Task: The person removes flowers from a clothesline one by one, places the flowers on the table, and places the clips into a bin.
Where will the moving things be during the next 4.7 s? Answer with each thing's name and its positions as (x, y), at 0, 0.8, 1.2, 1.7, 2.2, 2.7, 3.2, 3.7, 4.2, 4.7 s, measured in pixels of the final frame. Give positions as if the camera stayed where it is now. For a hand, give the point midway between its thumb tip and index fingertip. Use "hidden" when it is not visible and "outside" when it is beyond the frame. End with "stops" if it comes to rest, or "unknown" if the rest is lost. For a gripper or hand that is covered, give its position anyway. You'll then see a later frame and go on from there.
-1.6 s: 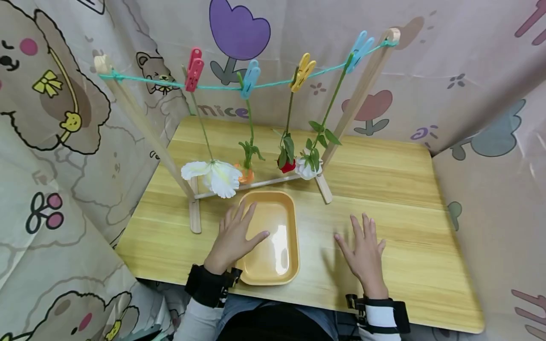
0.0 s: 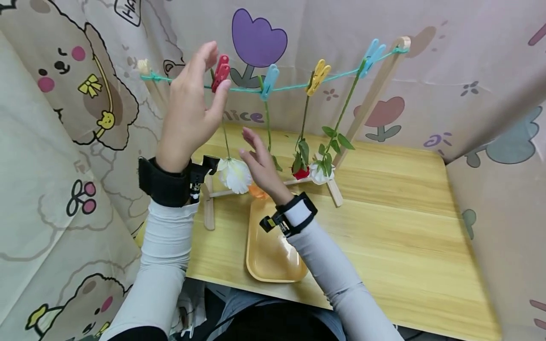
white flower with bare stem: (233, 173) (239, 209) (245, 213) (251, 215) (266, 236) (337, 242) (335, 267) (331, 269) (331, 269) (337, 267)
red clothespin: (221, 73) (224, 88) (217, 81) (212, 61) (202, 73) (251, 157) (271, 230) (273, 241) (283, 258) (283, 258)
left hand: (223, 57) (239, 71) (233, 63) (226, 50) (209, 66) (260, 158) (282, 227) (283, 241) (286, 246) (286, 239)
right hand: (243, 137) (221, 155) (228, 152) (235, 155) (257, 181) (362, 192) (350, 225) (344, 233) (345, 232) (356, 230)

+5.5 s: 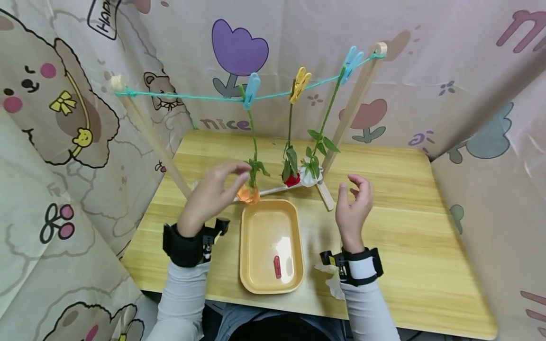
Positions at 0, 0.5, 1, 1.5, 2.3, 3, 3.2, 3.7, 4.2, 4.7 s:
orange flower: (254, 170) (254, 170) (254, 170) (245, 182) (258, 198) (268, 218) (283, 228) (361, 242) (390, 275) (370, 280)
blue clothespin: (252, 90) (252, 90) (252, 90) (252, 86) (254, 82) (223, 49) (217, 63) (242, 150) (271, 217) (270, 242)
left hand: (253, 173) (238, 62) (261, 55) (265, 75) (264, 71) (231, 25) (220, 39) (248, 146) (284, 224) (276, 249)
right hand: (351, 181) (279, 164) (261, 150) (251, 164) (262, 166) (273, 186) (289, 197) (392, 211) (410, 239) (387, 251)

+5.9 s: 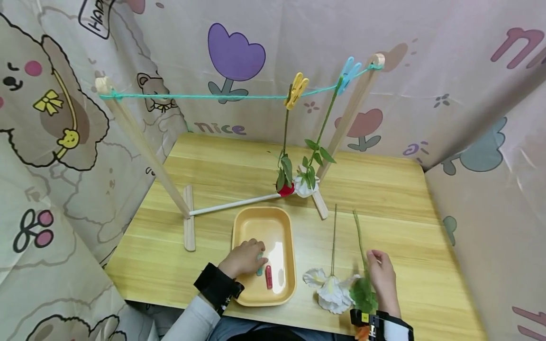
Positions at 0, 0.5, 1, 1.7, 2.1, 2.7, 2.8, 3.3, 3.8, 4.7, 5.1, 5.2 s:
red rose: (285, 173) (285, 173) (285, 173) (285, 173) (281, 186) (288, 195) (289, 196) (290, 200) (291, 219) (356, 251) (357, 259) (354, 261)
left hand: (268, 260) (270, 220) (284, 164) (313, 75) (310, 63) (316, 87) (317, 89) (322, 85) (325, 79) (295, 191) (285, 224) (279, 235)
right hand: (380, 253) (356, 221) (319, 184) (293, 145) (281, 159) (288, 171) (288, 172) (289, 177) (289, 194) (366, 228) (364, 235) (359, 236)

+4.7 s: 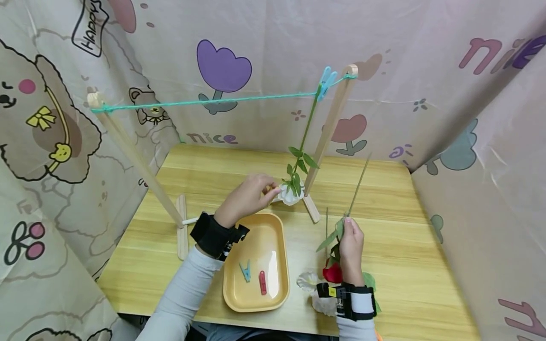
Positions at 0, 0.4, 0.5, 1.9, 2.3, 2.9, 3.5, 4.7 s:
red rose: (337, 246) (340, 255) (339, 258) (330, 258) (323, 258) (323, 258) (323, 258) hidden
white rose with leafy stem: (298, 167) (298, 167) (298, 167) (298, 167) (298, 167) (298, 167) (298, 167) (289, 183)
left hand: (283, 194) (274, 227) (269, 237) (262, 262) (266, 258) (279, 221) (315, 163) (336, 75)
right hand: (352, 227) (352, 235) (348, 236) (347, 238) (349, 235) (342, 195) (323, 153) (295, 162)

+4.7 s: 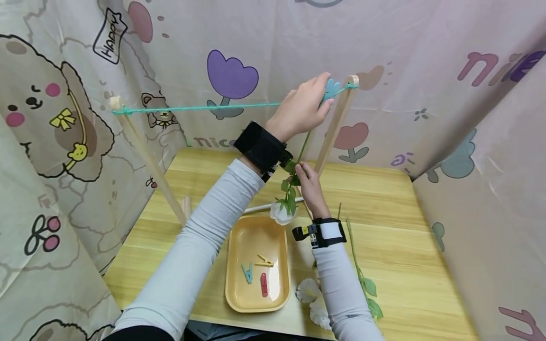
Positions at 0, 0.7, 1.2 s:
white rose with leafy stem: (292, 182) (302, 186) (304, 196)
left hand: (338, 84) (348, 92) (354, 82)
right hand: (298, 166) (305, 171) (304, 181)

